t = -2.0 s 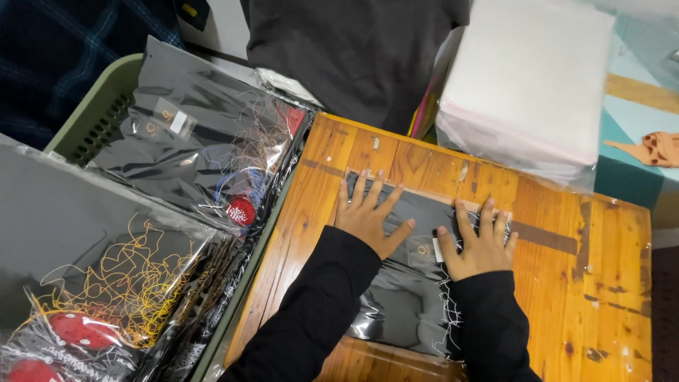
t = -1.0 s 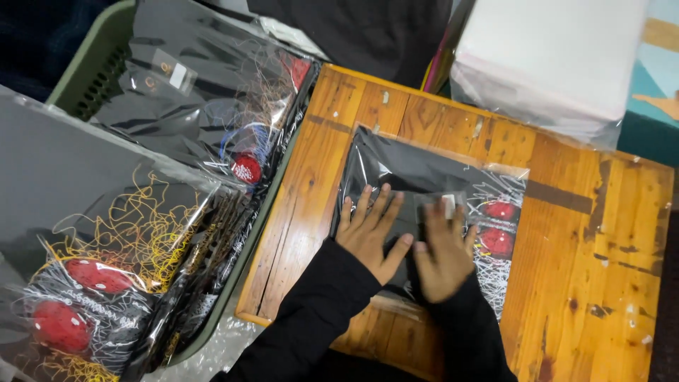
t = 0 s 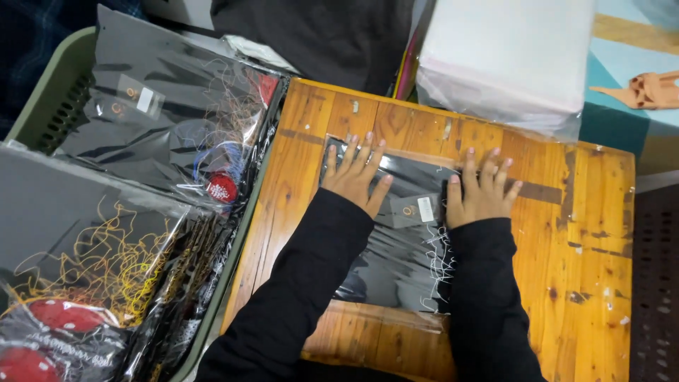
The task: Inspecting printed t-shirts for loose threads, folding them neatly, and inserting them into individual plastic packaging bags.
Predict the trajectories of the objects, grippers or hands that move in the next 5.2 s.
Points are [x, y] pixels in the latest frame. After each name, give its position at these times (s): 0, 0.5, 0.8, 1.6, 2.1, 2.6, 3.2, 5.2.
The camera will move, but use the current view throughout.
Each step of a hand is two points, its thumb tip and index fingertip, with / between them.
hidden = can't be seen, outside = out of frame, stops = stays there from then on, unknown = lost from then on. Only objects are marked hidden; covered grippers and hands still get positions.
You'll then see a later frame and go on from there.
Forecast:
bagged black t-shirt with white and red print: [405, 230] [405, 230] [405, 230] [405, 230] [405, 230] [405, 230] [405, 230] [260, 251]
left hand: [391, 179]/[382, 141] [378, 173]/[352, 137] [382, 173]/[352, 135] [380, 183]/[364, 140] [370, 255]/[356, 208] [359, 252]/[332, 208] [372, 199]/[368, 163] outside/[60, 339]
right hand: [449, 180]/[468, 149] [439, 189]/[462, 154] [436, 187]/[458, 155] [441, 200]/[463, 160] [432, 260]/[446, 223] [431, 259]/[451, 225] [447, 205]/[463, 172] [380, 216]/[379, 177]

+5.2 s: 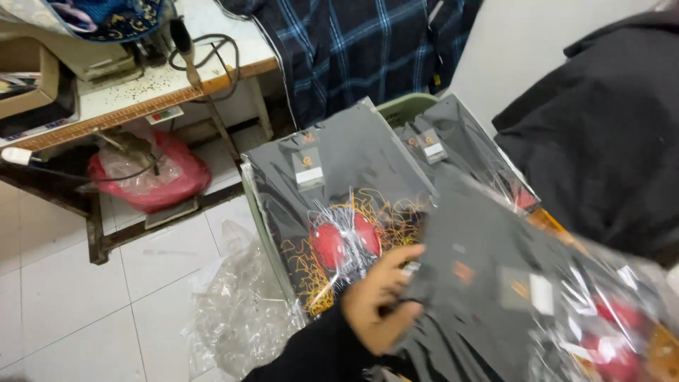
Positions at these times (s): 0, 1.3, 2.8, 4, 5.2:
bagged black t-shirt with white and red print: [520, 302] [360, 220] [467, 171] [457, 180] [515, 205]
left hand: [415, 310]/[413, 251] [358, 280]/[350, 275] [414, 102]/[410, 103] [454, 152]/[458, 136] [493, 311]/[520, 276]
right hand: [591, 357]/[610, 327] [388, 319]/[388, 287] [474, 223]/[483, 221] [490, 318]/[496, 302] outside

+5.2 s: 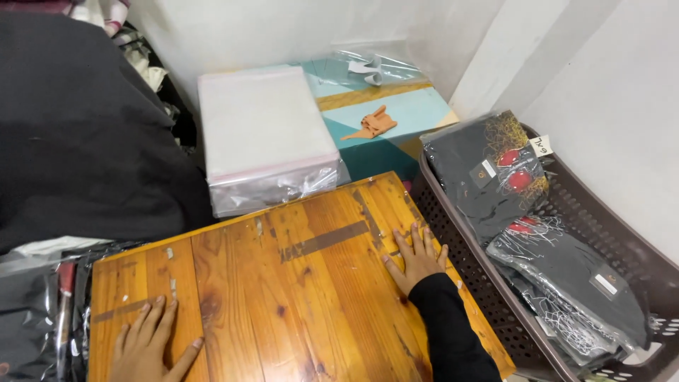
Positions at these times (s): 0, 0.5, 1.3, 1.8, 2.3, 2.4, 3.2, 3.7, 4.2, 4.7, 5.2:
black t-shirt with yellow and red print: [488, 170] [490, 159] [443, 168] [287, 319] [274, 317] [261, 322] [280, 331] [295, 325] [303, 326] [309, 335] [301, 334]
clear plastic bag: [488, 170] [490, 159] [442, 168] [284, 315] [274, 309] [263, 314] [276, 319] [280, 314] [283, 321] [293, 331] [318, 327]
left hand: [198, 344]/[170, 302] [220, 305]/[206, 275] [223, 308]/[209, 274] [179, 289]/[193, 271] [179, 345]/[177, 313] [156, 365]/[167, 348] [166, 323]/[188, 317] [157, 307]/[169, 302] [162, 327]/[184, 305] [226, 313]/[198, 329] [208, 319]/[207, 307]
right hand: [386, 258]/[398, 232] [445, 177]/[470, 158] [456, 221]/[446, 200] outside outside/[309, 380] outside/[310, 377] [349, 354]/[351, 356] [356, 337]/[364, 346] [374, 302]/[375, 273] [401, 298]/[406, 304] [405, 300]/[405, 303]

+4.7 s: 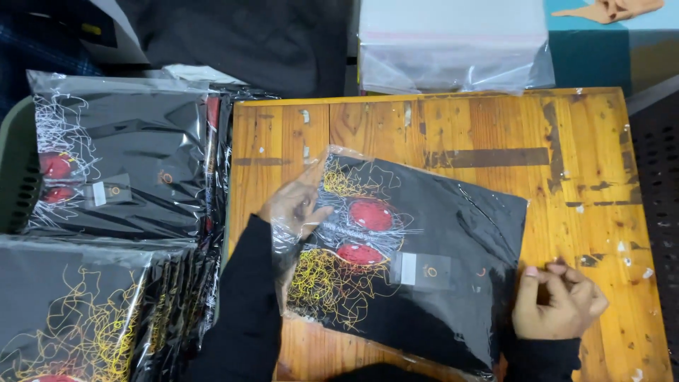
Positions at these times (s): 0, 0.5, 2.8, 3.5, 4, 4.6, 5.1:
black t-shirt with yellow and red print: [403, 260] [393, 250] [347, 203] stops
clear plastic bag: [398, 260] [413, 254] [318, 352] outside [230, 356] hidden hidden
left hand: [331, 214]/[304, 221] [310, 208]/[311, 196] outside/[306, 360] outside [251, 322]/[249, 312] [282, 315]/[282, 307] outside
right hand: [529, 270]/[530, 277] [529, 271]/[527, 273] outside/[356, 381] outside outside/[232, 373] outside outside

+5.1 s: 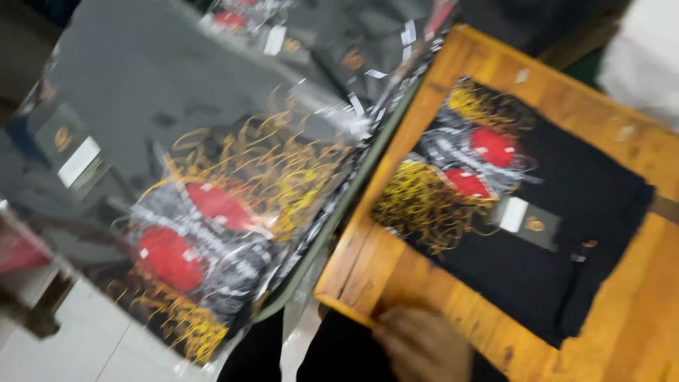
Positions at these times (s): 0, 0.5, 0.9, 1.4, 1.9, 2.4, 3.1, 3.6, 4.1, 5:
black t-shirt with yellow and red print: [515, 207] [498, 209] [510, 263] [520, 246] [542, 197] [539, 221] [530, 242] [538, 259] [536, 269] [529, 253]
left hand: [364, 351]/[368, 349] [428, 341]/[431, 351] [489, 284]/[520, 241] [526, 246]/[525, 228] [585, 142]/[564, 130] [583, 122]/[550, 123] [568, 122]/[539, 128] [502, 161]/[490, 160] [462, 272]/[462, 244] [461, 288]/[446, 263]
right hand: [385, 348]/[379, 331] [471, 311]/[499, 263] [622, 352]/[617, 320] [677, 255]/outside outside outside outside [669, 275]/[667, 277] [612, 361]/[625, 355] [595, 343]/[626, 336]

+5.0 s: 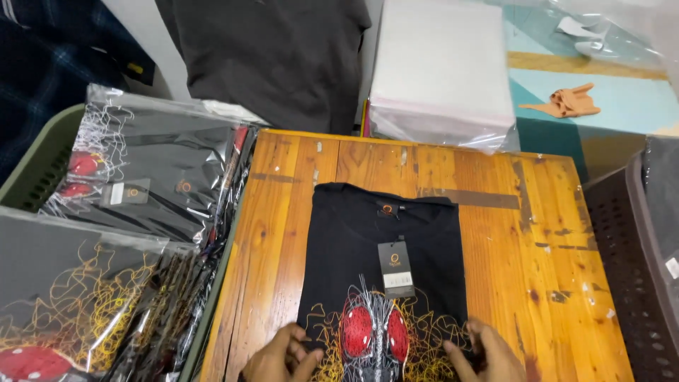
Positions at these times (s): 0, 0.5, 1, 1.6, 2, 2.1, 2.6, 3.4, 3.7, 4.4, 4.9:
black t-shirt with yellow and red print: [384, 292] [393, 302] [396, 298] [429, 290] [410, 293] [424, 284] [419, 282] [426, 286] [415, 284] [407, 253] [408, 268]
left hand: [317, 353]/[302, 335] [374, 301]/[345, 264] [358, 280]/[343, 235] [297, 289]/[286, 231] [247, 292]/[227, 237] [243, 288]/[218, 239] [347, 269]/[348, 228] [311, 259]/[317, 243] [302, 331]/[326, 333] [280, 186]/[280, 169] [253, 222]/[252, 229]
right hand: [451, 348]/[469, 329] outside/[381, 371] [414, 233]/[422, 215] [567, 255]/[545, 243] [599, 282]/[587, 268] [642, 285]/[630, 265] [517, 305]/[522, 270] [496, 291]/[512, 260] [449, 286]/[445, 236] [451, 265]/[459, 222] [457, 268]/[476, 253]

